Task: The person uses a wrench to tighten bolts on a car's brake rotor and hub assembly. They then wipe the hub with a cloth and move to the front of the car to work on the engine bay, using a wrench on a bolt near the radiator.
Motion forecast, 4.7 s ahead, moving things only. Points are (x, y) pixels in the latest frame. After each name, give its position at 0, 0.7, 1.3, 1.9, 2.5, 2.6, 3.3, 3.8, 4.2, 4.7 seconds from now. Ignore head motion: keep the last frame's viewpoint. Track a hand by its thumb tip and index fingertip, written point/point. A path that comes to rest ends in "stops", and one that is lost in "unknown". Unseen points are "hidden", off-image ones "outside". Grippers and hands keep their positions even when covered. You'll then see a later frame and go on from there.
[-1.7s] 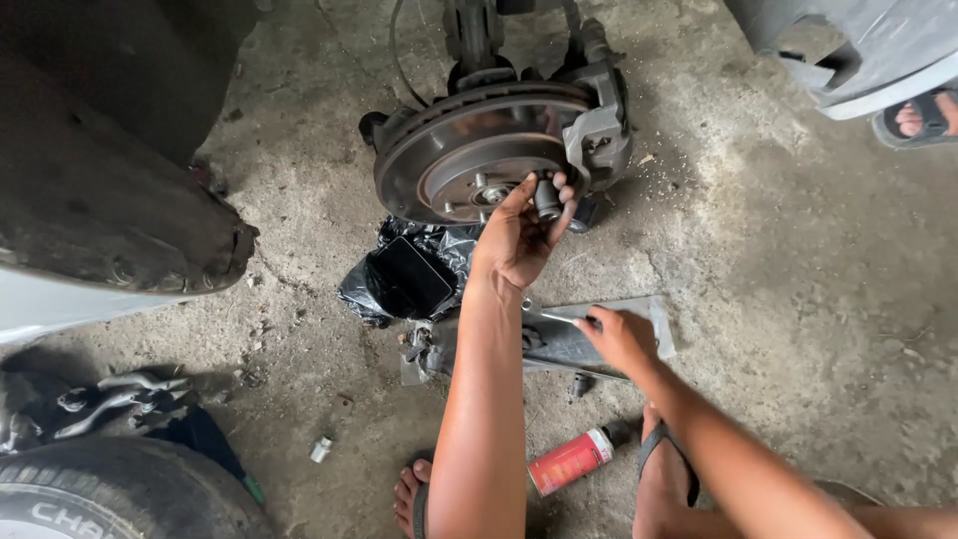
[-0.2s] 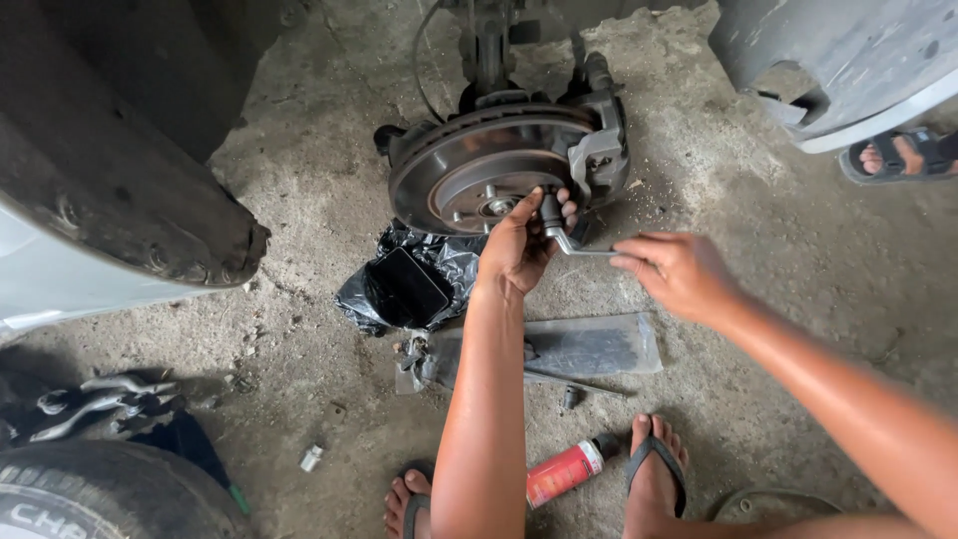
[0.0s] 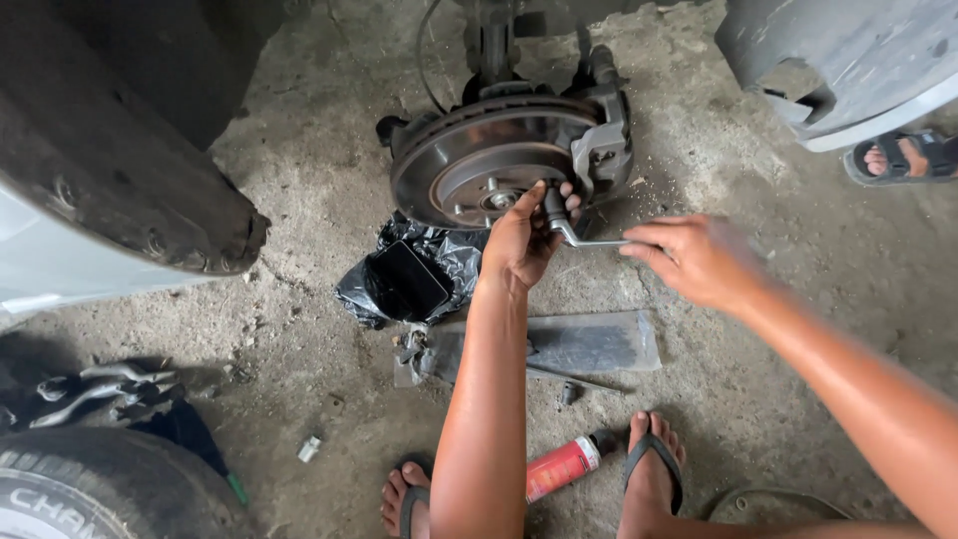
silver offset ring wrench: (653, 241) (673, 230) (652, 241) (627, 254) (623, 257) (647, 244) (656, 230) (660, 225) (638, 243) (628, 250)
right hand: (626, 245)/(620, 242) (632, 234)/(625, 224) (621, 248)/(619, 248) (613, 252)/(611, 260) (608, 257)/(604, 262) (613, 248)/(614, 249) (620, 242)/(624, 244) (624, 235)/(630, 227) (609, 250)/(612, 255) (608, 247)/(607, 252)

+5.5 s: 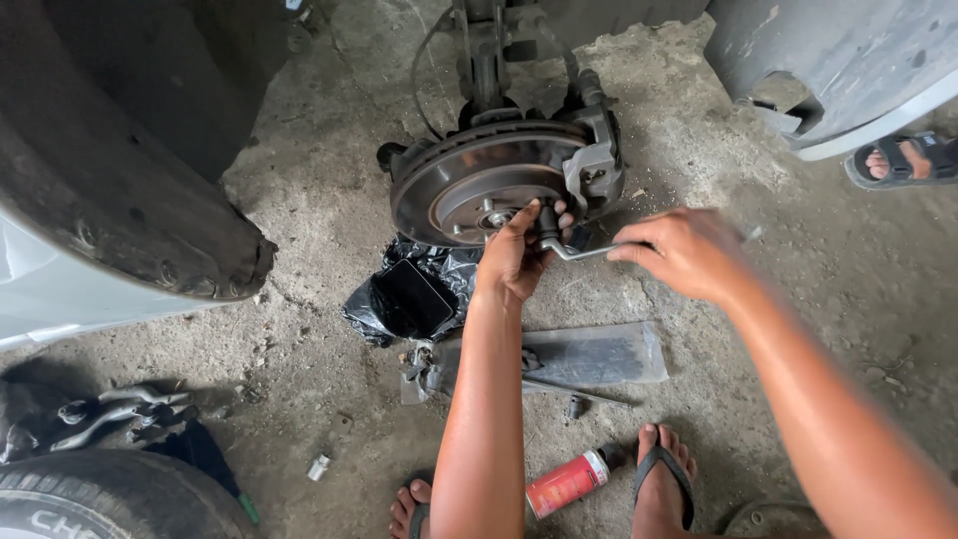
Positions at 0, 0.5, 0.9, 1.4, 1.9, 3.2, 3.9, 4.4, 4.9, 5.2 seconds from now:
silver offset ring wrench: (648, 243) (660, 220) (658, 230) (658, 238) (648, 252) (646, 222) (651, 247) (658, 234) (658, 226) (623, 278)
right hand: (614, 249)/(622, 245) (619, 249)/(619, 243) (616, 250)/(622, 250) (617, 258)/(618, 250) (612, 263)/(616, 262) (612, 246)/(631, 252) (618, 259)/(626, 259) (614, 255)/(621, 249) (614, 253)/(628, 254) (603, 283)/(612, 278)

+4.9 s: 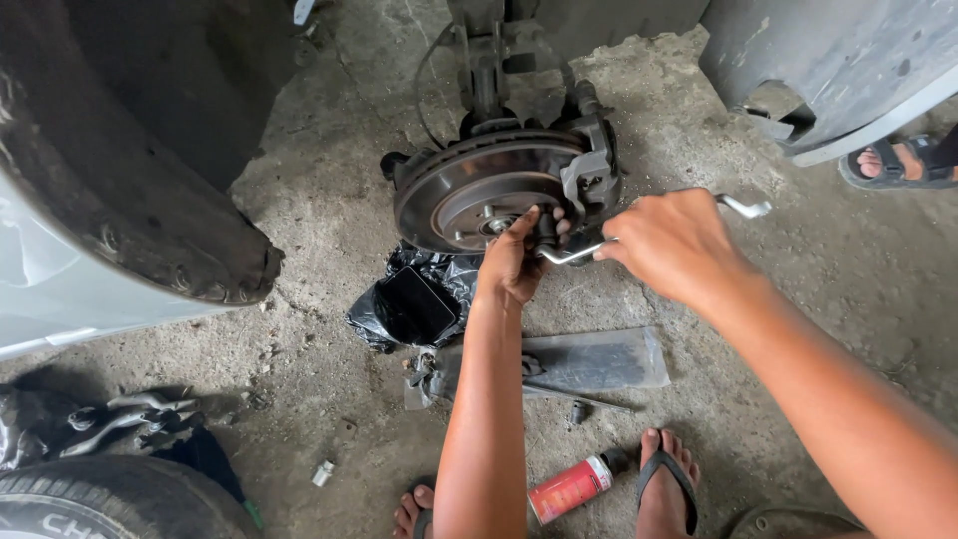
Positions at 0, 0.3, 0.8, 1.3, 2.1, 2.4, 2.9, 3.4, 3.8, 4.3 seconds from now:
silver offset ring wrench: (653, 229) (620, 280) (616, 283) (621, 279) (613, 331) (582, 370) stops
black impact socket: (546, 228) (546, 231) (549, 227) (551, 225) (545, 272) (518, 381) (555, 420) stops
long T-handle socket wrench: (575, 397) (575, 397) (575, 397) (575, 397) (575, 397) (575, 397) (575, 397) (551, 374) (547, 378) (570, 386)
small black rag: (531, 365) (531, 365) (531, 365) (531, 365) (531, 365) (531, 365) (531, 365) (531, 370) (539, 391) (555, 389)
left hand: (540, 205)/(551, 212) (540, 206)/(551, 213) (541, 209)/(554, 216) (542, 205)/(555, 215) (535, 255)/(545, 256) (533, 385)/(519, 384) (505, 372)/(502, 361) (517, 391)/(512, 371) (505, 388)/(486, 373) (505, 369)/(513, 377)
right hand: (610, 255)/(624, 257) (600, 285)/(609, 280) (600, 285)/(607, 301) (604, 285)/(613, 314) (593, 326)/(599, 343) (581, 377)/(584, 367) (599, 364)/(593, 356) (551, 391)/(549, 380) (560, 395)/(559, 379) (579, 376)/(581, 356)

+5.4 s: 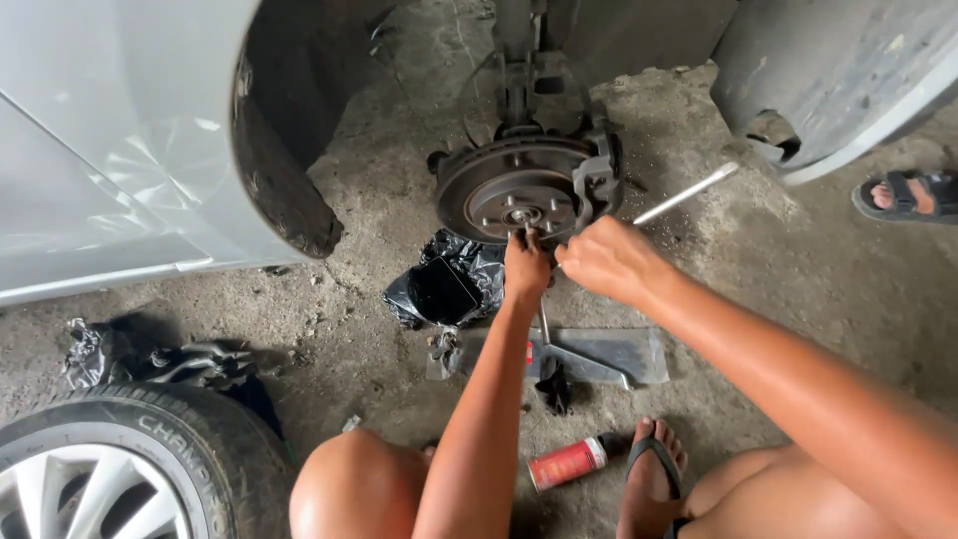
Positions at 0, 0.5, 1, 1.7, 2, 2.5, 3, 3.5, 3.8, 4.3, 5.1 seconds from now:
long T-handle socket wrench: (636, 223) (598, 204) (570, 206) (601, 246) (539, 205) (607, 246) (616, 233) (537, 205) (579, 264) (596, 211) (592, 251)
left hand: (531, 231)/(533, 239) (533, 228)/(548, 236) (525, 221)/(536, 228) stops
right hand: (575, 262)/(583, 266) (588, 188)/(624, 162) (567, 178)/(565, 188) (637, 240)/(617, 248) (526, 225)/(533, 217) (609, 246)/(596, 252) (596, 243)/(589, 248) (526, 241)/(533, 242) (587, 271)/(579, 278) (542, 250)/(538, 256) (587, 260)/(579, 267)

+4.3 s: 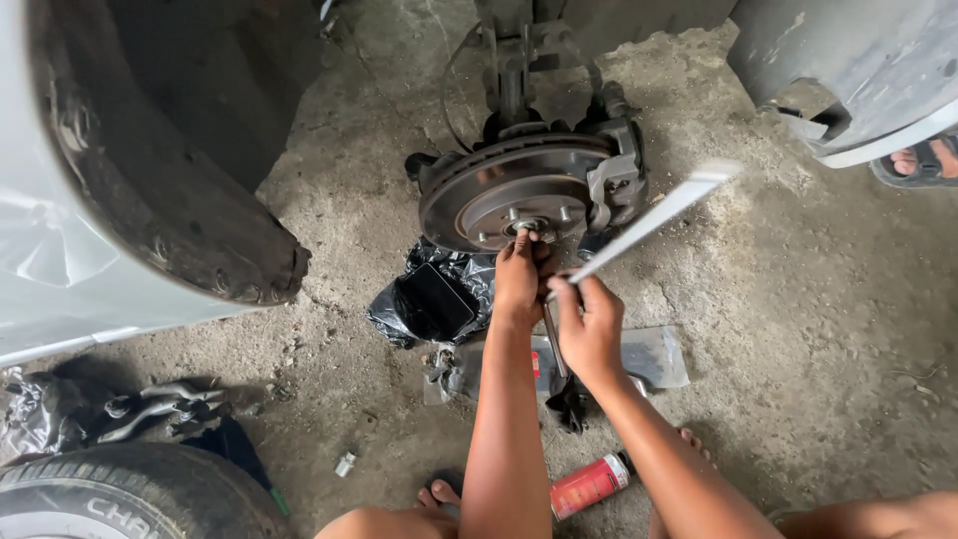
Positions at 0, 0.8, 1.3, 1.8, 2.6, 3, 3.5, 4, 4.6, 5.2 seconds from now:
long T-handle socket wrench: (629, 238) (623, 283) (653, 247) (671, 259) (665, 261) (628, 245) (593, 257) (613, 290) (555, 321) (548, 327)
right hand: (557, 282)/(552, 287) (608, 283)/(599, 292) (591, 276)/(582, 276) (594, 277)/(590, 282) (595, 278)/(588, 286) (567, 279)/(561, 284) (546, 293)/(549, 291) (607, 297)/(603, 306) (549, 321)/(545, 327) (564, 326)/(565, 323)

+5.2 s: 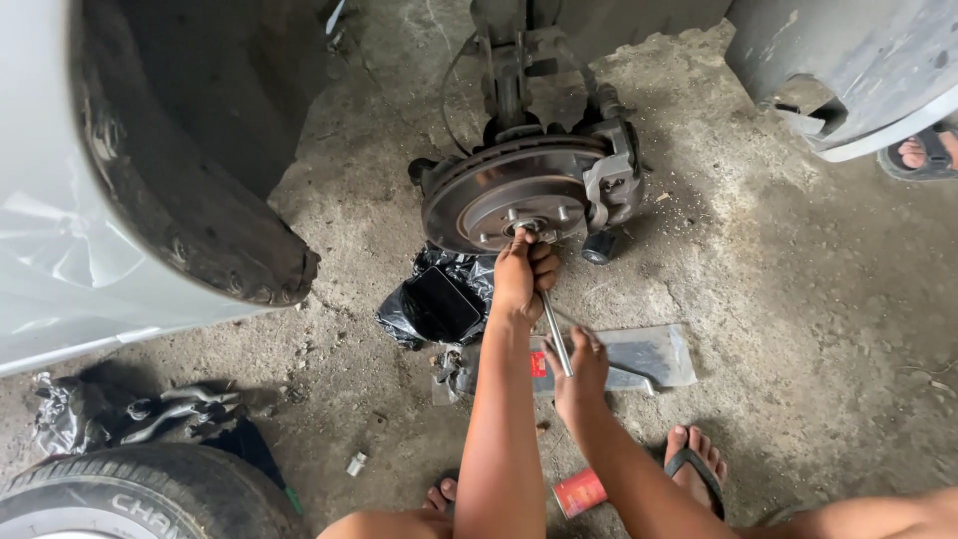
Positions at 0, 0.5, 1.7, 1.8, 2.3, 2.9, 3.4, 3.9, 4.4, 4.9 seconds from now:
long T-handle socket wrench: (554, 325) (652, 248) (657, 243) (643, 287) (609, 355) (596, 375) (536, 387) stops
left hand: (520, 230)/(531, 240) (523, 230)/(545, 237) (526, 233)/(544, 242) (528, 232)/(543, 245) (525, 341)/(534, 354) (501, 373)/(509, 372) (414, 430)/(415, 414) (369, 504)/(374, 488) outside outside
right hand: (569, 323)/(569, 320) (582, 277)/(579, 276) (588, 270)/(583, 275) (628, 278)/(616, 283) (591, 354)/(590, 350) (546, 381)/(561, 373) (456, 427)/(448, 421) (412, 483)/(405, 479) outside outside

